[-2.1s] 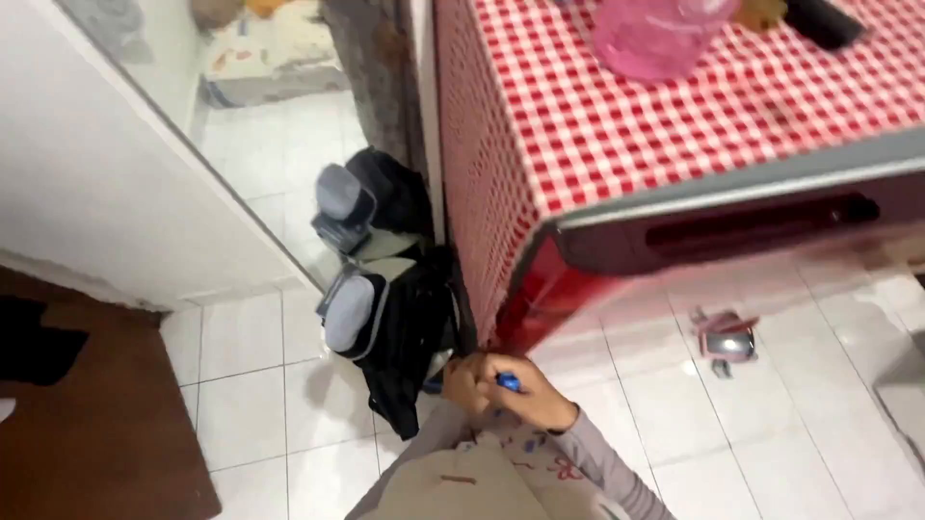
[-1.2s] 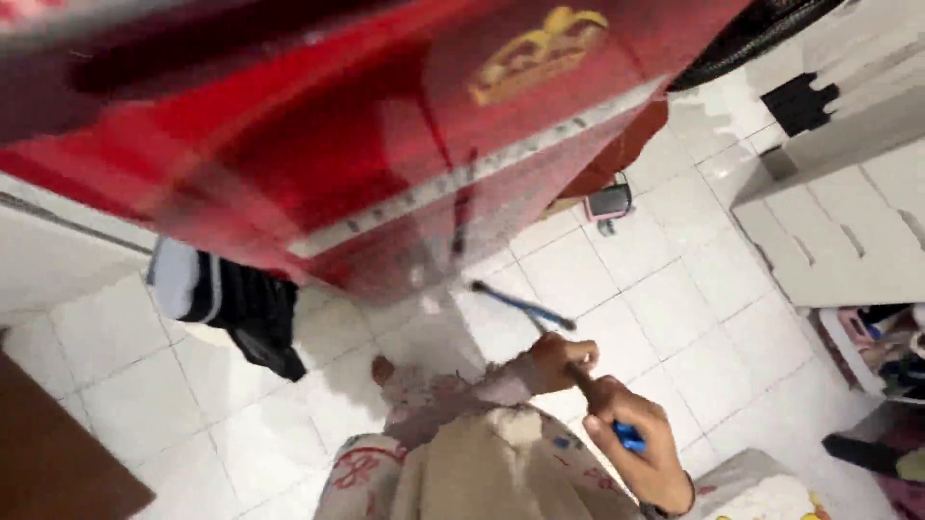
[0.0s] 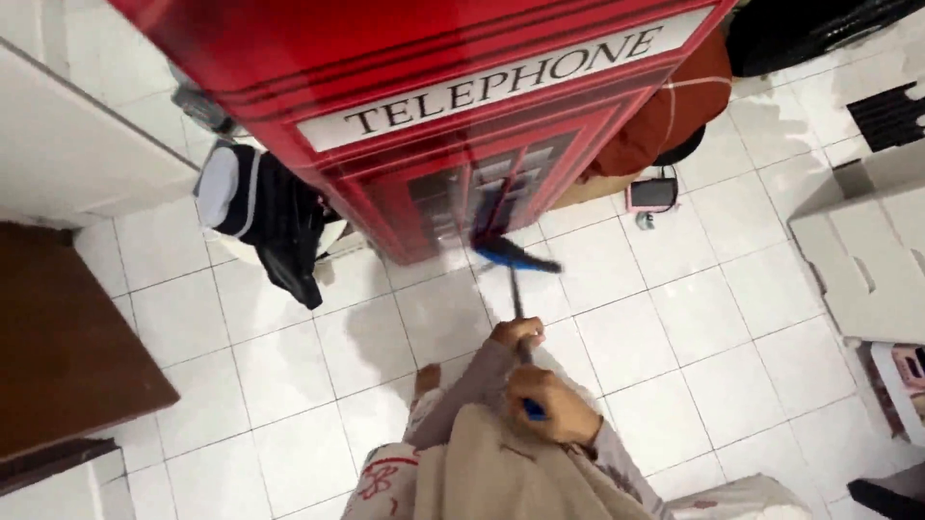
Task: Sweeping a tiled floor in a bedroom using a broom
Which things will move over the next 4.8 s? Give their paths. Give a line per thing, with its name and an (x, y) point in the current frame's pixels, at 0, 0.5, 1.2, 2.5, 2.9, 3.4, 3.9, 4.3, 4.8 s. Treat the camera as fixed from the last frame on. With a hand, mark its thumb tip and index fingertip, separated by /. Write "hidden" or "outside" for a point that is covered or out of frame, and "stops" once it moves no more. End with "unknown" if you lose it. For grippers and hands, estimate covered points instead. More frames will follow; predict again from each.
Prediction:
broom with blue head and grey handle: (519, 315) (367, 355) (371, 374) (591, 406) (530, 451) (633, 479) (620, 464) (661, 448) (609, 439)
left hand: (543, 338)/(542, 340) (423, 383)/(428, 368) (442, 380)/(438, 387) (596, 416)/(590, 418) (538, 446)/(535, 447) (638, 464)/(633, 467) (640, 474)/(637, 471) (680, 466)/(675, 450) (630, 454)/(620, 445)
right hand: (518, 403)/(524, 412) (404, 451)/(435, 459) (399, 482)/(433, 499) (590, 505)/(599, 502) outside outside outside outside outside

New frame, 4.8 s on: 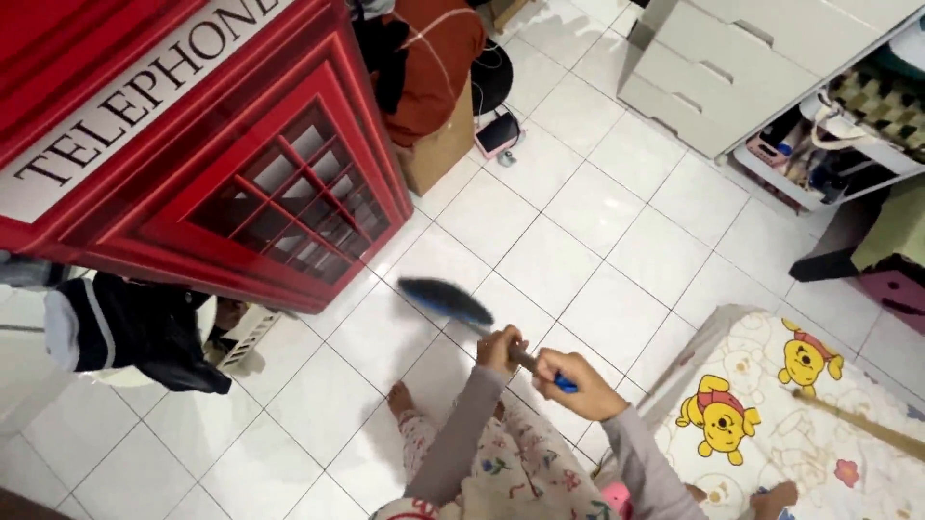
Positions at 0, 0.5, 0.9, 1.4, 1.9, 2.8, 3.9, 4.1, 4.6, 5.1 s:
broom with blue head and grey handle: (486, 335) (526, 306) (510, 359) (493, 323) (472, 348) (488, 332) (517, 345) (502, 358) (487, 362) (511, 369)
left hand: (532, 343)/(520, 340) (559, 323)/(551, 314) (559, 361)/(547, 358) (519, 346)/(519, 347) (512, 346)/(515, 347) (537, 339)/(541, 334) (543, 357)/(546, 357) (535, 366)/(533, 360) (533, 348)/(532, 349) (538, 381)/(542, 372)
right hand: (532, 385)/(552, 383) (545, 390)/(564, 394) (579, 395)/(601, 402) (516, 396)/(537, 408) (535, 411)/(573, 427) (556, 407)/(588, 429) (534, 399)/(549, 399) (534, 394)/(548, 392) (571, 402)/(603, 413) (544, 402)/(568, 406)

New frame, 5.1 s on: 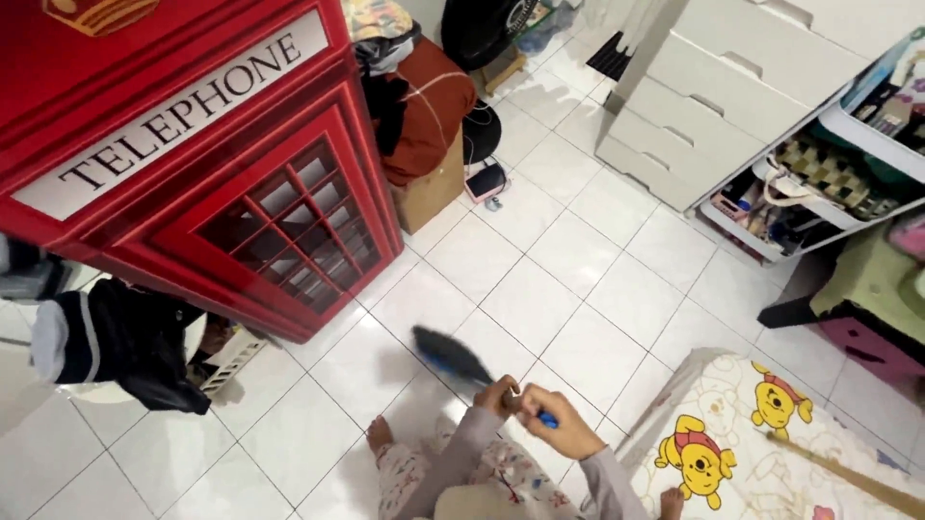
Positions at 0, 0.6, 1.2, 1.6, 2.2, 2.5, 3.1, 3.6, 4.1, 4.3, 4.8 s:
broom with blue head and grey handle: (488, 386) (501, 343) (489, 369) (512, 392) (518, 357) (490, 410) (520, 392) (467, 381) (351, 410) (281, 427) (232, 421)
left hand: (515, 403)/(518, 393) (525, 365)/(524, 365) (530, 380)/(534, 381) (538, 402)/(533, 405) (544, 377)/(542, 376) (527, 417)/(524, 417) (547, 413)/(544, 410) (518, 388)/(514, 385) (398, 399)/(392, 401) (347, 404)/(342, 409) (283, 416)/(282, 427)
right hand: (517, 413)/(539, 416) (515, 420)/(526, 431) (561, 429)/(590, 446) (540, 432)/(566, 438) (534, 435)/(552, 448) (541, 446)/(568, 454) (529, 468)/(546, 473) (540, 441)/(572, 458) (375, 466)/(390, 456) (324, 459)/(347, 448) (260, 472)/(259, 467)

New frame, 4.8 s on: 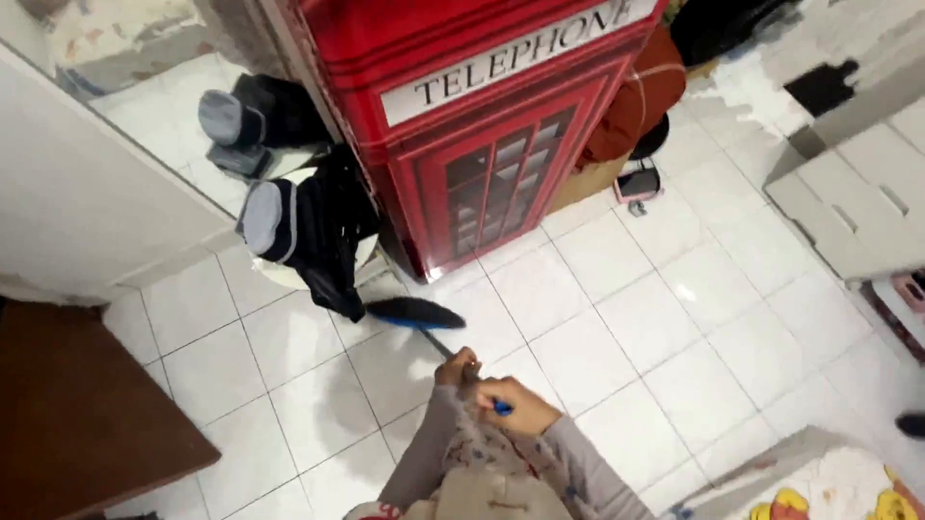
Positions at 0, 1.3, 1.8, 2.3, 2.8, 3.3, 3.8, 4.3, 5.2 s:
broom with blue head and grey handle: (447, 352) outside outside outside outside outside outside outside outside
left hand: (472, 360)/(470, 370) outside outside outside outside outside outside outside outside
right hand: (484, 411)/(493, 408) outside outside outside outside outside outside outside outside

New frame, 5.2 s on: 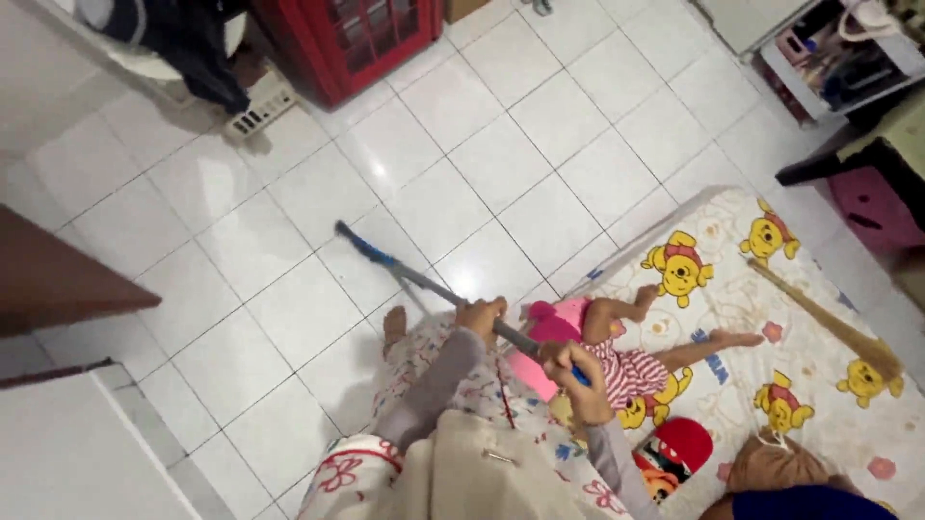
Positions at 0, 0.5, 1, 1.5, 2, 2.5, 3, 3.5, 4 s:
broom with blue head and grey handle: (455, 299) (518, 332) (340, 334) (278, 365) (243, 355) (260, 390) (181, 346) (196, 338) (211, 311)
left hand: (488, 329)/(503, 318) (538, 365)/(537, 364) (391, 357)/(395, 358) (338, 379)/(343, 379) (313, 387)/(325, 378) (319, 405)/(331, 397) (284, 335)/(292, 335) (289, 324)/(301, 312) (283, 308)/(283, 309)
right hand: (546, 363)/(572, 374) (522, 425)/(537, 438) (375, 427)/(390, 443) (254, 460)/(266, 471) (231, 478)/(239, 504) (237, 471)/(260, 477) (145, 465)/(168, 479) (203, 344)/(241, 357) (236, 364)/(233, 356)

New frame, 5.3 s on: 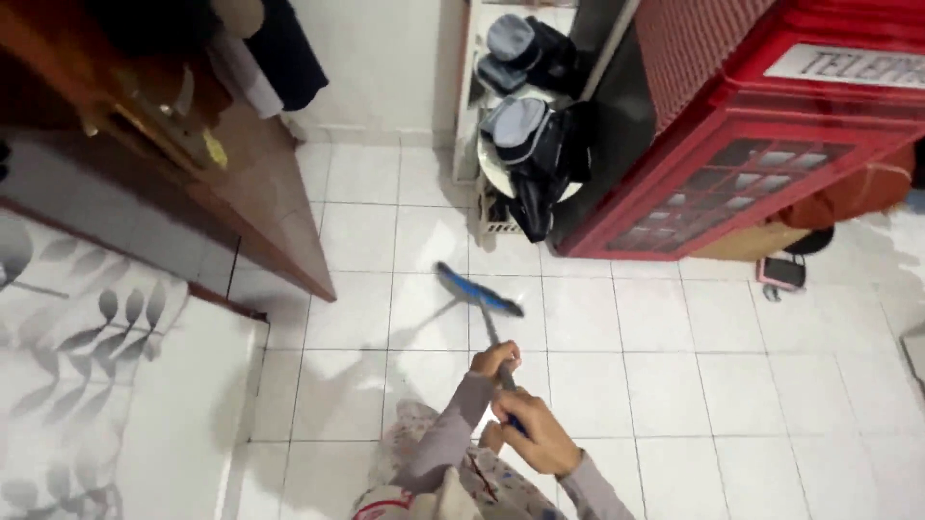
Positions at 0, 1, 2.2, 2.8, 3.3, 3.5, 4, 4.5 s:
broom with blue head and grey handle: (494, 339) (500, 303) (468, 203) (535, 259) (543, 357) (586, 377) (581, 428) (590, 413)
left hand: (519, 360)/(516, 363) (525, 327)/(528, 330) (490, 245)/(489, 244) (564, 316)/(563, 322) (560, 391)/(558, 396) (604, 422)/(609, 427) (607, 461)/(598, 457) (599, 446)/(594, 443)
right hand: (501, 427)/(509, 424) (548, 342)/(550, 341) (466, 249)/(465, 242) (580, 313)/(584, 323) (601, 432)/(606, 439) (682, 498)/(685, 514) (651, 513)/(651, 509) (599, 483)/(588, 487)

